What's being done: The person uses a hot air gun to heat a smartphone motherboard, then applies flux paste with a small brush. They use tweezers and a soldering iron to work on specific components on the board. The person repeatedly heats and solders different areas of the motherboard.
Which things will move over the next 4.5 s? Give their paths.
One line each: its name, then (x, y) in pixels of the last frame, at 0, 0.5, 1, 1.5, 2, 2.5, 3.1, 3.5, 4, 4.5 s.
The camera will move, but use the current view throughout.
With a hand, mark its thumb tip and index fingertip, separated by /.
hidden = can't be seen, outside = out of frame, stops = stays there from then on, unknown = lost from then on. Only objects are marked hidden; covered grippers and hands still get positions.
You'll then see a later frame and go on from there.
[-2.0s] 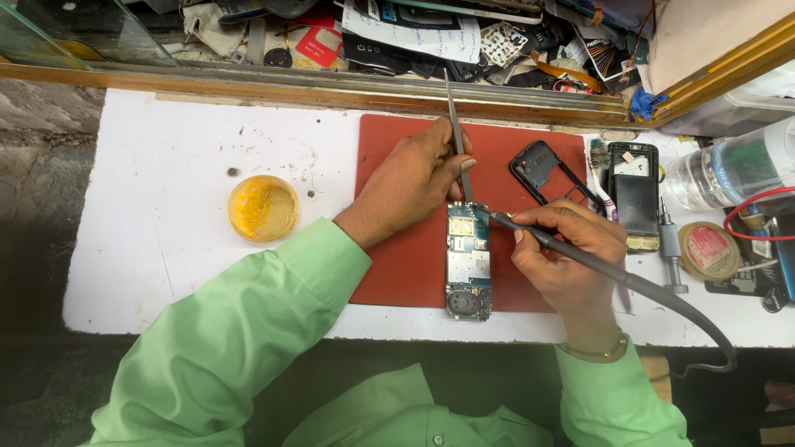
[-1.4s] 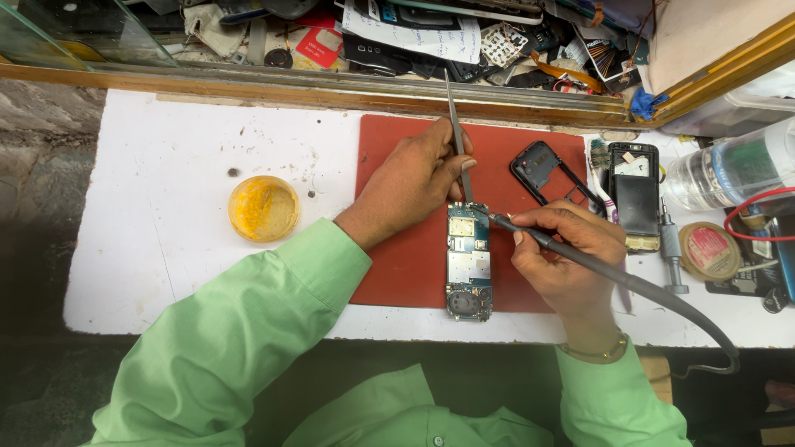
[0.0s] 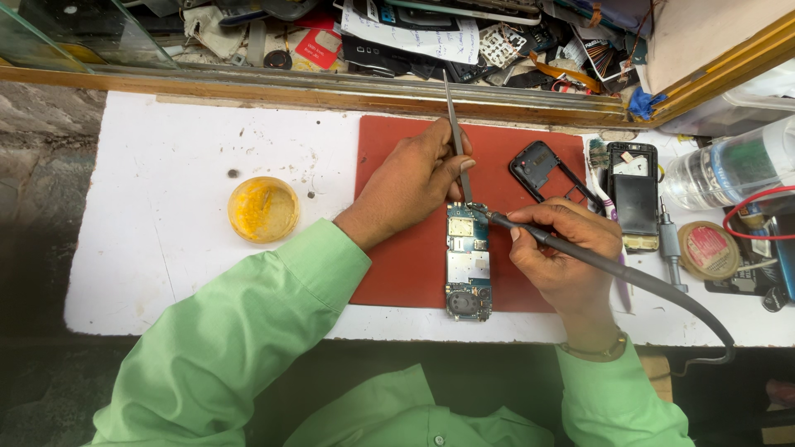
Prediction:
metal tweezers: (456, 137) (457, 137) (456, 136) (457, 136) (456, 136) (457, 136) (456, 136) (455, 136) (451, 135) (461, 207)
black corded soldering iron: (569, 248) (569, 247) (570, 250) (568, 251) (566, 251) (574, 249) (571, 251) (570, 250) (589, 255) (611, 242)
left hand: (471, 160)/(461, 154) (472, 160)/(462, 154) (471, 160)/(461, 155) (471, 160)/(461, 154) (472, 161)/(462, 155) (471, 160)/(462, 154) (471, 161)/(461, 155) (470, 161)/(460, 155) (463, 152)/(456, 151) (484, 274)/(436, 224)
right hand: (517, 228)/(517, 211) (518, 227)/(517, 211) (519, 228)/(518, 213) (517, 229)/(516, 214) (514, 228)/(514, 213) (526, 229)/(524, 213) (520, 229)/(519, 214) (521, 230)/(519, 215) (548, 227)/(550, 213) (581, 212)/(582, 202)

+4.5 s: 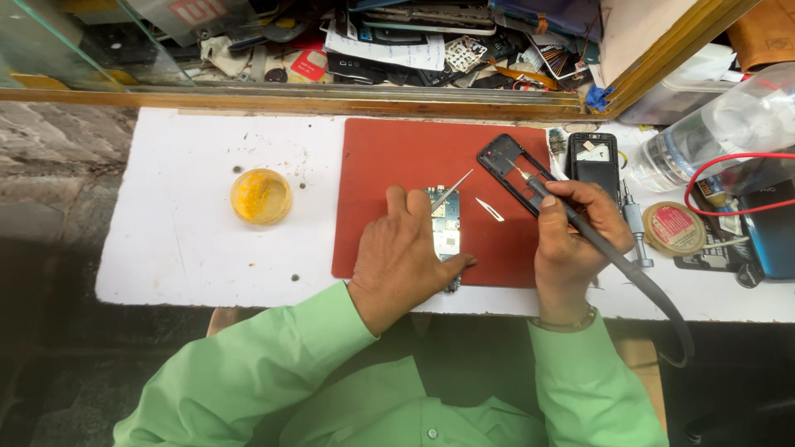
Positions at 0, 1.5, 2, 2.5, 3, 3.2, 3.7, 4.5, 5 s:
smartphone motherboard: (446, 236) (419, 241) stops
metal tweezers: (441, 199) (427, 161) (424, 170) stops
black corded soldering iron: (580, 225) (542, 270) stops
left hand: (465, 261)/(419, 215) (437, 161)/(456, 162) (446, 184)/(440, 178) (447, 186)/(436, 193) stops
right hand: (551, 199)/(552, 190) (503, 251)/(502, 239) stops

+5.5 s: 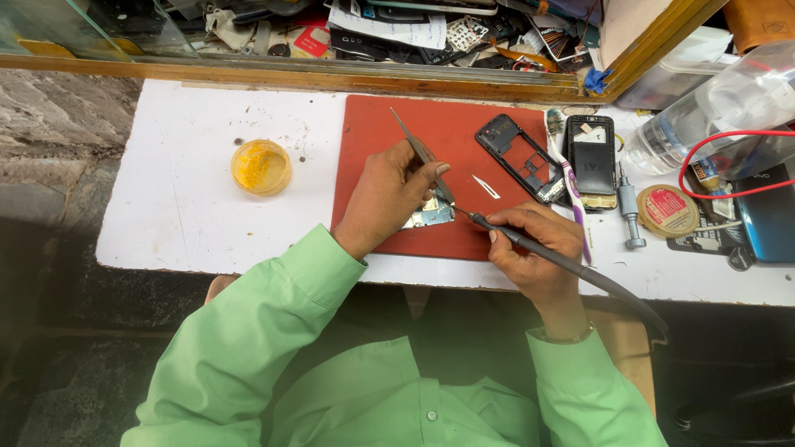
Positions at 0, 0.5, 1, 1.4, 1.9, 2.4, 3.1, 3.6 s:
smartphone motherboard: (415, 216) (415, 216) (415, 216) (416, 211) (419, 190) (428, 183) (438, 182) (438, 182)
metal tweezers: (421, 155) (421, 155) (424, 179) (424, 202) (438, 190) (420, 175) (345, 169) (347, 175)
black corded soldering iron: (537, 248) (540, 250) (554, 245) (561, 244) (562, 242) (564, 242) (550, 252) (537, 245)
left hand: (445, 167)/(434, 171) (445, 166)/(433, 172) (416, 203)/(409, 182) (397, 224)/(413, 198) (406, 187)/(430, 181) (444, 220)/(402, 170) (353, 161)/(358, 168) (357, 171)/(357, 175)
right hand: (494, 230)/(494, 217) (503, 229)/(503, 217) (521, 223)/(519, 211) (526, 218)/(526, 207) (529, 216)/(531, 206) (531, 219)/(532, 208) (520, 231)/(522, 219) (496, 231)/(497, 218)

